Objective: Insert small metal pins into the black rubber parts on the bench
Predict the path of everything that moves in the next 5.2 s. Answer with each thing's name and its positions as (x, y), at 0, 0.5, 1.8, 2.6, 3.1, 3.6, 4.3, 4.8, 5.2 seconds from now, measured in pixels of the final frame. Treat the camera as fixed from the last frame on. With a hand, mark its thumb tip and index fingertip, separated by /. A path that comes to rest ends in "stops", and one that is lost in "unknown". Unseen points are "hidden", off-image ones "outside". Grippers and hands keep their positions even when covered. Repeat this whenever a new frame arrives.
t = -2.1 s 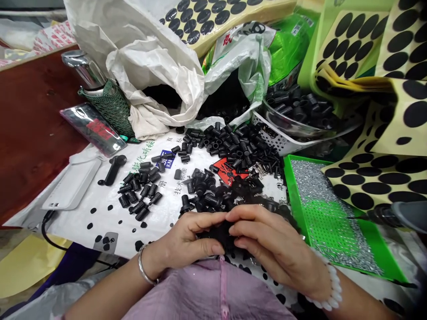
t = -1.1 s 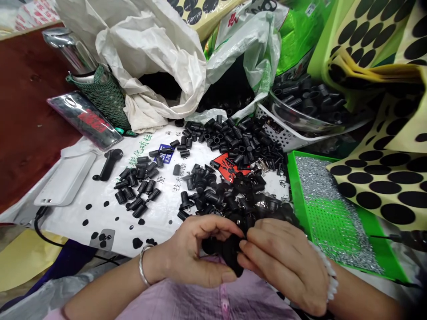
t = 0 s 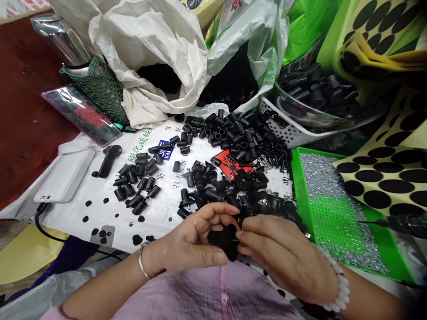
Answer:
black rubber part with round flange: (225, 240) (234, 262) (232, 247) (227, 254) (228, 244) (233, 245) (232, 243) (223, 240) (225, 248)
left hand: (227, 261)/(236, 215) (225, 258)/(227, 274) (220, 242)/(224, 256) (224, 278)/(238, 241) (231, 262)/(244, 235) (223, 236)/(236, 231) (223, 233)/(231, 251) (222, 256)/(233, 224) (224, 255)/(233, 254)
right hand: (250, 245)/(240, 235) (259, 266)/(244, 254) (261, 253)/(241, 230) (256, 267)/(240, 259) (242, 286)/(230, 222) (242, 260)/(231, 224) (250, 264)/(234, 231) (242, 251)/(235, 239) (236, 254)/(232, 246)

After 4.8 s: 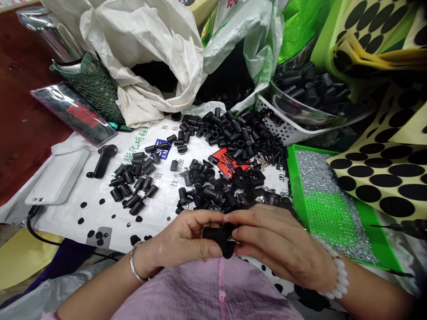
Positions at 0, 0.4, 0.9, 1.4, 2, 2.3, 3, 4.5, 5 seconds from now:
black rubber part with round flange: (222, 237) (224, 245) (225, 231) (234, 229) (244, 257) (251, 264) (264, 266) (260, 292) (259, 289)
left hand: (221, 253)/(231, 222) (223, 252)/(232, 251) (217, 239)/(226, 219) (226, 232)/(228, 218) (237, 256)/(243, 245) (239, 255)/(242, 243) (255, 255)/(246, 240) (245, 272)/(248, 270) (244, 272)/(250, 271)
right hand: (241, 247)/(234, 235) (236, 250)/(231, 242) (242, 235)/(239, 230) (253, 234)/(249, 229) (262, 269)/(258, 272) (258, 282)/(263, 260) (278, 306)/(274, 259) (274, 316)/(262, 285) outside/(262, 278)

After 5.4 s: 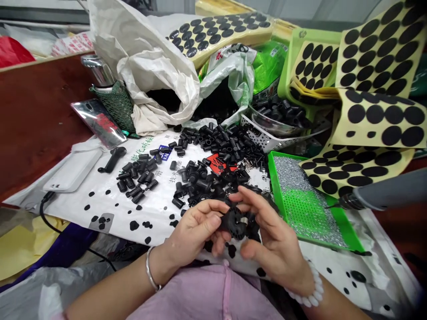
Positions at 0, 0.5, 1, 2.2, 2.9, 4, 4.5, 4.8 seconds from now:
black rubber part with round flange: (236, 222) (238, 224) (235, 224) (231, 228) (230, 221) (217, 202) stops
left hand: (219, 216)/(225, 212) (220, 221)/(221, 197) (241, 245)/(239, 207) (228, 237)/(234, 211) (219, 235)/(233, 204) (209, 207)/(215, 192) (208, 204)/(213, 189) (209, 208)/(217, 188)
right hand: (238, 247)/(239, 197) (224, 231)/(221, 216) (228, 234)/(228, 222) (239, 236)/(239, 229) (239, 237)/(237, 214) (222, 212)/(223, 209) (219, 213)/(225, 199) (225, 211)/(226, 224)

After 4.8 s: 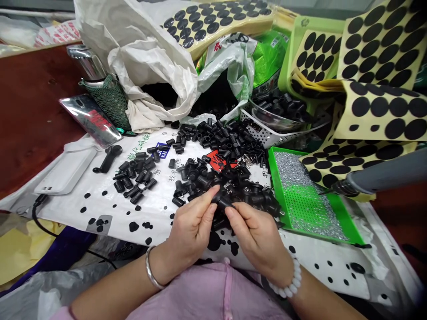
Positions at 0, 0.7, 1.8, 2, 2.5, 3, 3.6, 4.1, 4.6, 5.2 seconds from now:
black rubber part with round flange: (222, 201) (227, 232) (238, 216) (229, 214) (224, 227) (231, 234) (232, 228) (234, 238) (231, 236) (235, 226)
left hand: (211, 208)/(219, 187) (227, 251)/(239, 212) (234, 229)/(237, 197) (231, 227)/(237, 219) (222, 232)/(232, 223) (221, 233)/(235, 233) (223, 230)/(234, 230) (226, 240)/(232, 251) (227, 219)/(231, 233) (230, 225)/(234, 220)
right hand: (228, 210)/(229, 223) (231, 248)/(221, 238) (237, 222)/(223, 218) (235, 228)/(221, 219) (239, 232)/(228, 223) (243, 245)/(234, 223) (248, 237)/(240, 232) (250, 242)/(238, 241) (250, 244)/(238, 242) (252, 230)/(244, 225)

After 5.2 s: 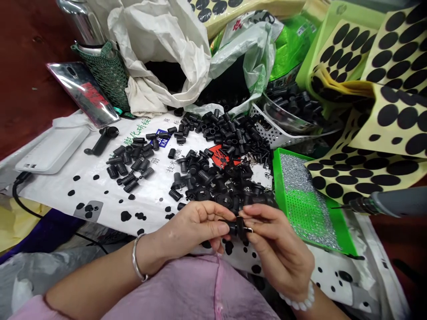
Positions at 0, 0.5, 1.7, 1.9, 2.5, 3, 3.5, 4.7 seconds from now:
black rubber part with round flange: (236, 228) (240, 228) (241, 226) (239, 225) (237, 223) (224, 216) (210, 196) (208, 188)
left hand: (232, 227)/(235, 222) (234, 234)/(239, 225) (240, 229)/(235, 218) (233, 227)/(230, 219) (233, 223)/(230, 213) (218, 218)/(215, 209) (206, 199)/(204, 193) (198, 194)/(211, 188)
right hand: (254, 234)/(247, 229) (255, 232)/(249, 235) (254, 241)/(248, 213) (247, 236)/(244, 210) (241, 239)/(237, 207) (239, 228)/(231, 195) (218, 207)/(208, 181) (209, 194)/(206, 182)

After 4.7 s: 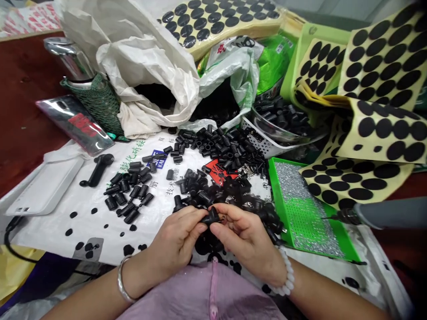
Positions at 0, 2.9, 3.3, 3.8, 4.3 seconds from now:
small black round disc: (172, 130) (170, 134) (220, 192) (219, 205) (219, 209)
thin metal pin: hidden (261, 196) (248, 189) (230, 207) (224, 211)
left hand: (202, 223)/(214, 215) (182, 134)/(180, 130) (214, 188)/(226, 184) (215, 201)/(224, 193) (218, 205)/(223, 200)
right hand: (213, 225)/(208, 209) (273, 196)/(266, 194) (265, 196)/(259, 190) (250, 216)/(239, 212) (236, 216)/(224, 214)

